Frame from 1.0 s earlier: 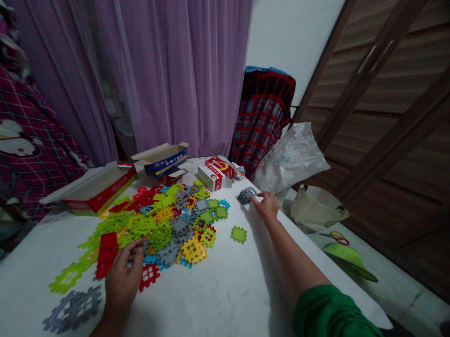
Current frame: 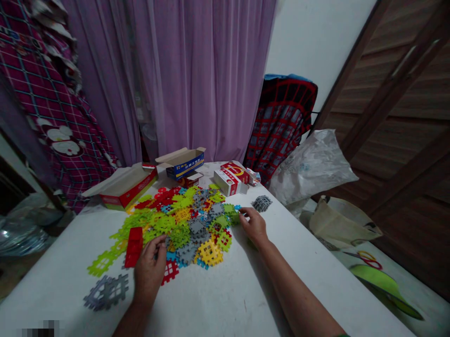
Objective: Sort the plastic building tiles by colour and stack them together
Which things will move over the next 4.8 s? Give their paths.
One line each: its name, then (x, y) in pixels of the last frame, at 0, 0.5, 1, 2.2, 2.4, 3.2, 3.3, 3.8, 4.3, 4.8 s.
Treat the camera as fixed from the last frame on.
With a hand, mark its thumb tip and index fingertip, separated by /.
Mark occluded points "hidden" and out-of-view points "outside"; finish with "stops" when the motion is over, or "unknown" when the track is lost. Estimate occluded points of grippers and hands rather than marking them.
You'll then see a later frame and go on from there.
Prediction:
gray open-frame tile: hidden (203, 198) (230, 204) (264, 234) (264, 236) (269, 207) (267, 201) (263, 200) (262, 200) hidden
right hand: (240, 214)/(238, 211) (204, 204)/(203, 195) (226, 209)/(226, 208) (263, 239)/(271, 239) (276, 244)/(273, 242) (272, 213)/(277, 212) (270, 205)/(275, 205) (266, 201)/(272, 201) (276, 206)/(270, 202) (258, 212)/(253, 209)

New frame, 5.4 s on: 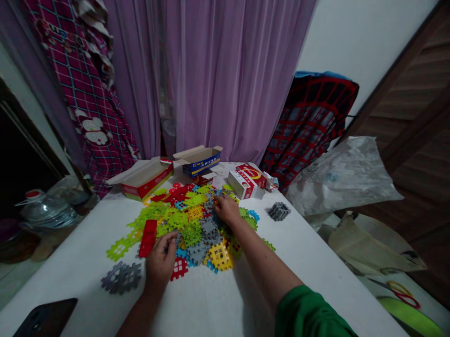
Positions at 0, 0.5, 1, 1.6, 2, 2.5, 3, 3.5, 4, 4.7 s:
gray open-frame tile: (212, 201) (211, 201) (270, 220) (282, 235) (283, 238) (279, 237) (274, 237) (271, 237) (284, 215) (283, 205)
right hand: (217, 206)/(214, 200) (214, 200)/(213, 199) (279, 226)/(277, 224) (288, 244)/(292, 237) (285, 244)/(292, 255) (292, 246)/(288, 240) (288, 247)/(284, 244) (282, 246)/(276, 234) (289, 219)/(292, 220) (284, 210)/(290, 210)

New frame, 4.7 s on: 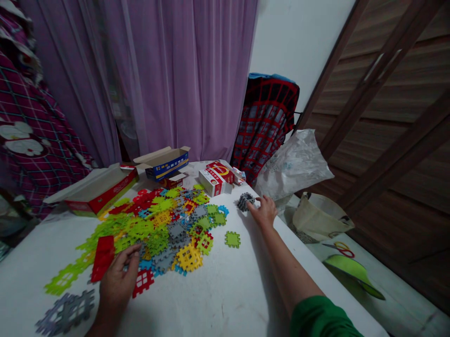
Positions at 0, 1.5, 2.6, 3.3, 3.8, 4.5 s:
gray open-frame tile: hidden (212, 200) (223, 217) (248, 225) (247, 225) (256, 208)
right hand: (249, 202)/(255, 200) (211, 204)/(208, 201) (224, 221)/(226, 217) (246, 232)/(257, 232) (250, 232)/(257, 227) (256, 213)/(260, 212)

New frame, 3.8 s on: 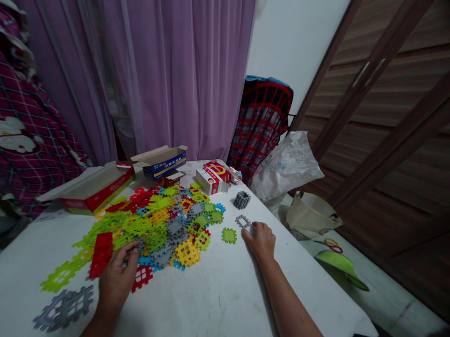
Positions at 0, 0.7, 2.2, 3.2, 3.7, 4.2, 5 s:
gray open-frame tile: (243, 222) (252, 206) hidden hidden hidden hidden hidden
gray lattice tile: hidden hidden (180, 208) (243, 222) (245, 224) (242, 224) (247, 227)
right hand: (246, 229)/(252, 224) (251, 210)/(255, 210) (185, 207)/(185, 202) (246, 228)/(249, 228) (249, 231)/(251, 225) (248, 229)/(249, 225) (252, 233)/(248, 231)

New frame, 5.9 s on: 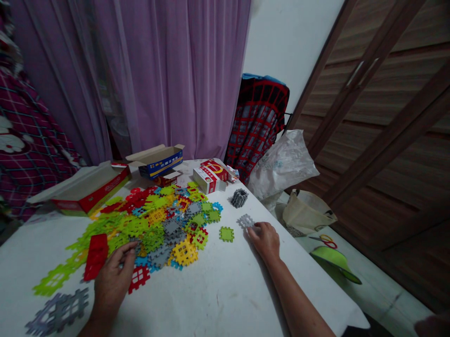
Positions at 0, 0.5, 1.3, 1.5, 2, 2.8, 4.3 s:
gray lattice tile: (245, 222) (243, 191) (241, 194) (241, 194) hidden hidden hidden
solid green square tile: (226, 234) (226, 234) (226, 234) (225, 234) (203, 234) hidden hidden
left hand: (133, 250)/(136, 245) (133, 250)/(135, 245) (133, 250)/(139, 244) (135, 251)/(142, 244) (162, 255)/(159, 239) (143, 250)/(144, 243) (136, 249)/(138, 249)
right hand: (250, 227)/(254, 226) (245, 196)/(249, 195) (234, 233)/(232, 236) (230, 237)/(228, 237) (204, 239)/(202, 235) (192, 228)/(192, 221) (155, 253)/(157, 247)

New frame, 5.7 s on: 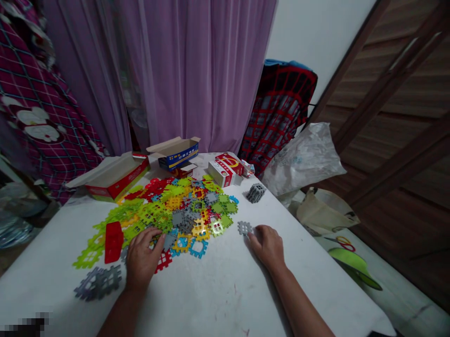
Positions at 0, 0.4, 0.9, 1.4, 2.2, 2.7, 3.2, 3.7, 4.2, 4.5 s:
gray lattice tile: (244, 227) (246, 225) (248, 224) (251, 214) (259, 187) stops
right hand: (250, 233)/(255, 229) (248, 230)/(251, 224) (251, 232)/(256, 229) (256, 218)/(260, 217) (262, 189)/(266, 189) (263, 189)/(268, 189) (243, 216)/(240, 215) (210, 214)/(208, 209) (203, 212)/(203, 206) (213, 214)/(214, 207)

